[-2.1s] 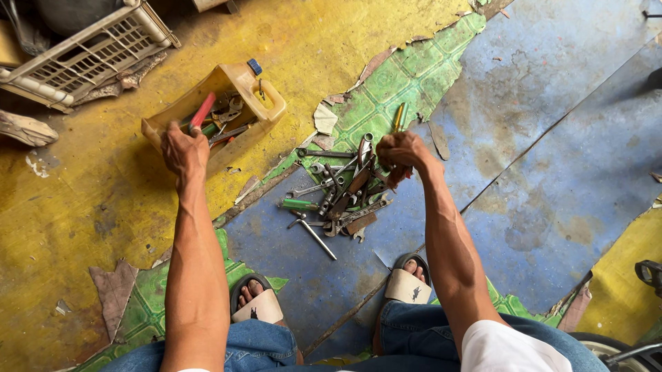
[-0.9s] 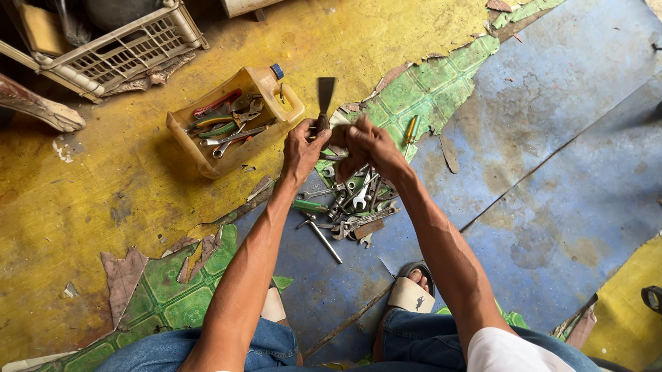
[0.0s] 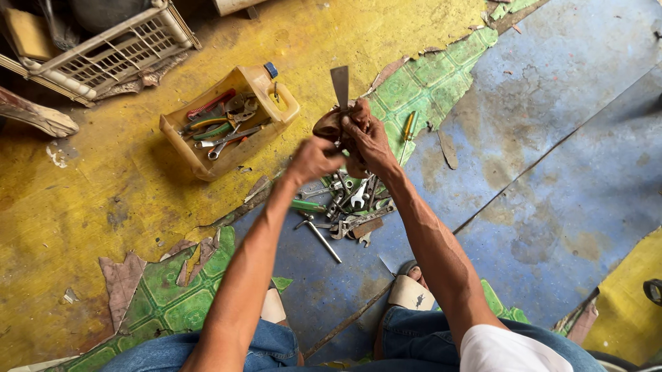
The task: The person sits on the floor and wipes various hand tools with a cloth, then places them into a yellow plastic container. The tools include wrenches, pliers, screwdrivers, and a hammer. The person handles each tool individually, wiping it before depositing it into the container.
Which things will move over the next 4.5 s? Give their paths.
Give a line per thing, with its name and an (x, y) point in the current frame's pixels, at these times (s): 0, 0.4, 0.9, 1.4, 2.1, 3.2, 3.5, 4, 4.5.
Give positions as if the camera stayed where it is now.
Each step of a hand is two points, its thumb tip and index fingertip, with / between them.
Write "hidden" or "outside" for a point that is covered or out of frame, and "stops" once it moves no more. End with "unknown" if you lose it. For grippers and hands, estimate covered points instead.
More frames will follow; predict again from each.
brown cloth rag: (339, 132) (336, 145) (317, 164) (344, 132) (380, 120) (416, 159) (409, 164) (368, 147) (346, 135)
wooden-handled putty knife: (342, 103) (319, 117) (265, 107) (336, 121) (321, 142) (243, 136) hidden hidden hidden
yellow and green screwdriver: (408, 132) (408, 132) (408, 132) (408, 132) (408, 132) (408, 132) (407, 133) (338, 144) (342, 149)
left hand: (346, 149)/(340, 155) (323, 117)/(325, 121) (267, 97)/(275, 100) (324, 109)/(340, 130) (321, 132)/(323, 142) (239, 135)/(240, 138) (251, 126)/(238, 113) (336, 150)/(334, 128) (356, 140)/(352, 146)
right hand: (339, 115)/(341, 124) (322, 129)/(327, 128) (306, 158)/(315, 160) (333, 117)/(337, 116) (403, 86)/(397, 91) (403, 142)/(403, 146) (396, 148)/(395, 150) (362, 145)/(370, 148) (348, 117)/(343, 117)

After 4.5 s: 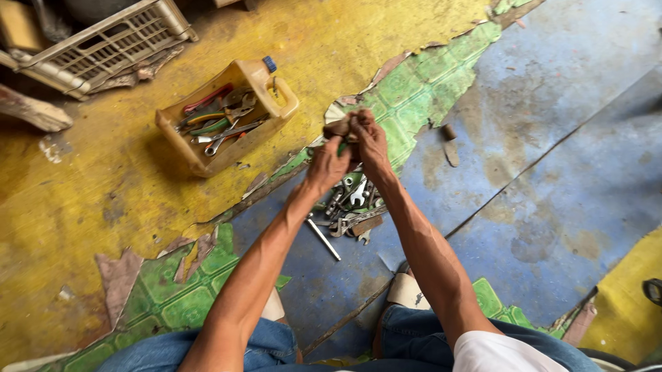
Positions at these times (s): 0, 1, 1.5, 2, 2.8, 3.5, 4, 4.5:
brown cloth rag: (345, 131) (452, 151) (522, 101) (507, 110) (351, 120) (331, 153) (334, 156) (332, 149)
yellow and green screwdriver: (342, 146) (356, 135) (273, 172) (271, 149) (243, 110) (239, 126) (231, 140) (231, 140)
short dark metal socket: (448, 132) (448, 132) hidden hidden hidden hidden (308, 128) (327, 135)
left hand: (356, 137)/(352, 142) (355, 148)/(350, 155) (273, 191)/(271, 191) (265, 165)/(275, 177) (236, 119)/(233, 105) (260, 120)/(255, 124) (314, 112)/(314, 114) (330, 126)/(328, 130)
right hand: (348, 113)/(343, 113) (462, 119)/(465, 112) (515, 101)/(523, 82) (496, 104)/(504, 97) (344, 116)/(345, 118) (328, 134)/(326, 130) (332, 127)/(330, 128) (323, 128)/(328, 128)

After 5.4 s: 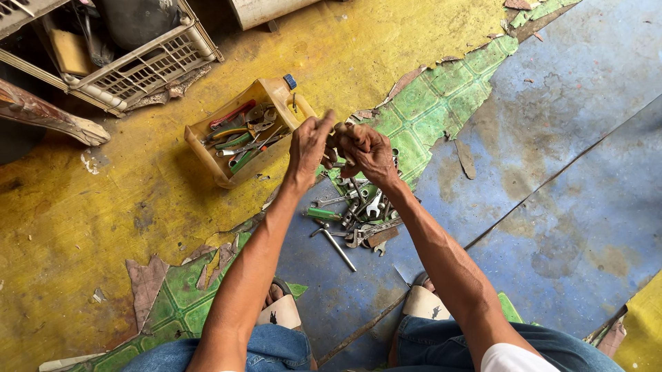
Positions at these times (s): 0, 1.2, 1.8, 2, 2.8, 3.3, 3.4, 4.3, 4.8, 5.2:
brown cloth rag: (346, 147) (350, 159) (351, 157) (348, 158) (380, 148) (425, 145) (431, 140) (403, 152) (354, 169) (365, 168)
short dark metal socket: (333, 134) (338, 140) (336, 137) (334, 138) (258, 140) hidden hidden hidden hidden hidden
Y-shaped socket wrench: hidden hidden hidden hidden hidden (358, 191) (358, 191) (370, 188) (338, 156) (321, 150)
left hand: (331, 116)/(325, 136) (342, 129)/(329, 140) (341, 152)/(335, 129) (343, 148)/(336, 140) (266, 139)/(255, 136) (258, 120)/(247, 104) (292, 131)/(287, 121) (383, 191)/(378, 180) (342, 128)/(336, 124) (305, 107)/(300, 108)
right hand: (343, 141)/(344, 139) (354, 129)/(349, 127) (351, 128)/(346, 130) (349, 132)/(342, 134) (385, 121)/(385, 119) (440, 114)/(441, 110) (446, 109)/(446, 105) (406, 119)/(403, 115) (350, 167)/(343, 168) (362, 155)/(358, 158)

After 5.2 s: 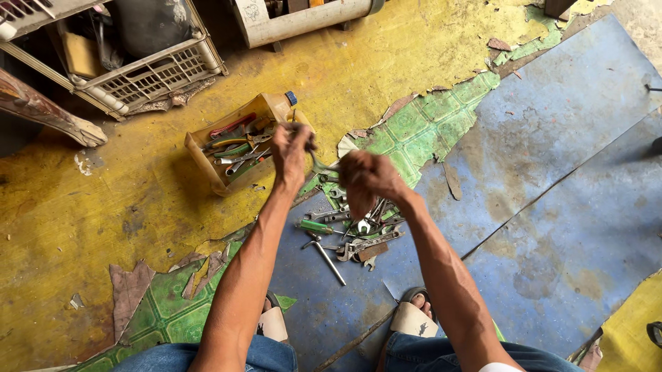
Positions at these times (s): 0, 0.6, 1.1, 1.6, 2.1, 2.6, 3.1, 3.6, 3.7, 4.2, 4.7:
brown cloth rag: (358, 184) (356, 165) (338, 177) (350, 165) (346, 168) (355, 170) (381, 150) (387, 170) (386, 173) (391, 206) (382, 211)
Y-shaped socket wrench: (318, 163) (334, 146) (328, 149) (331, 144) (331, 161) (342, 148) (274, 138) (228, 143) (226, 144) (240, 149) (249, 150)
left hand: (305, 122)/(300, 123) (328, 136)/(321, 137) (334, 136)/(337, 144) (321, 129)/(325, 135) (326, 137)/(327, 143) (351, 157)/(348, 146) (286, 129)/(282, 128) (233, 130)/(223, 132) (234, 138)/(217, 136) (240, 155)/(236, 137) (298, 155)/(299, 148)
right hand: (356, 171)/(352, 174) (355, 150)/(354, 152) (334, 169)/(338, 178) (355, 149)/(350, 151) (339, 163)/(344, 164) (351, 158)/(354, 161) (380, 133)/(375, 141) (383, 148)/(382, 160) (379, 157)/(382, 168) (378, 202)/(391, 212) (365, 201)/(380, 216)

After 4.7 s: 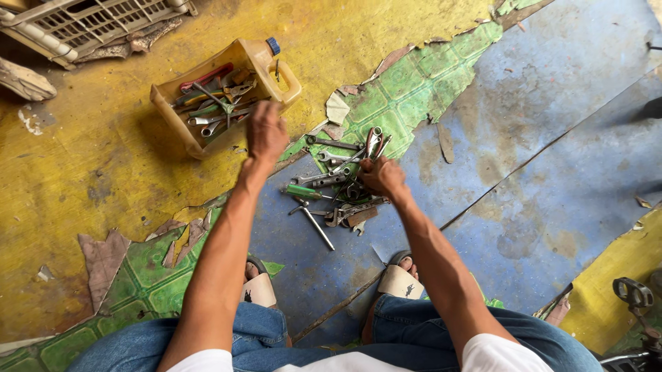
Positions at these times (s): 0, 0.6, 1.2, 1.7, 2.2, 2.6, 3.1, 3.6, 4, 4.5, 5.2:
brown cloth rag: (372, 176) (370, 120) (393, 110) (399, 107) (348, 103) (339, 132) (366, 106) (345, 119) (365, 121) (384, 133) (376, 161)
long thin socket wrench: (381, 151) (370, 93) (356, 85) (372, 128) (343, 122) (325, 94) (311, 90) (302, 91) (288, 86) (242, 108) hidden
left hand: (283, 114)/(284, 106) (361, 128)/(361, 141) (340, 117)/(346, 126) (367, 137)/(362, 152) (335, 109)/(343, 121) (334, 98)/(328, 103) (316, 88)/(316, 96) (309, 89)/(311, 96) (293, 90)/(296, 93) (238, 113)/(235, 100) (248, 109)/(249, 107)
right hand: (355, 165)/(370, 180) (357, 110)/(361, 118) (410, 82)/(405, 82) (423, 80)/(409, 84) (360, 94)/(352, 92) (337, 122)/(341, 125) (370, 94)/(359, 102) (339, 110)/(343, 120) (359, 111)/(358, 126) (373, 116)/(380, 132) (363, 147)/(367, 152)

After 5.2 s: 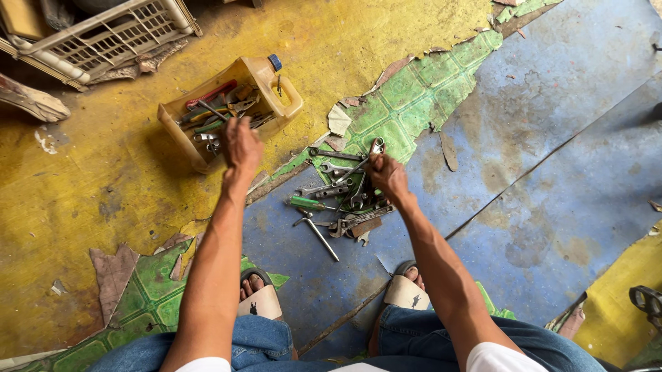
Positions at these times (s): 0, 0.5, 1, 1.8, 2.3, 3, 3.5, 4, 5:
brown cloth rag: (379, 170) (372, 168) (365, 121) (382, 118) (353, 131) (342, 116) (350, 142) (333, 147) (334, 156)
dark metal pliers: (374, 160) (351, 155) (333, 115) (353, 121) (342, 117) (331, 124) (334, 118) (319, 125) (309, 112)
left hand: (251, 123)/(253, 121) (332, 155)/(349, 132) (339, 127)/(335, 138) (357, 142)/(355, 151) (336, 134)/(335, 147) (335, 131)/(337, 138) (340, 112)/(337, 117) (318, 109)/(325, 111) (319, 115)/(320, 113)
right hand: (365, 156)/(370, 162) (352, 163)/(358, 165) (376, 114)/(369, 109) (400, 97)/(391, 106) (346, 113)/(344, 125) (356, 106)/(356, 115) (342, 120)/(348, 131) (323, 133)/(330, 145) (332, 132)/(332, 140)

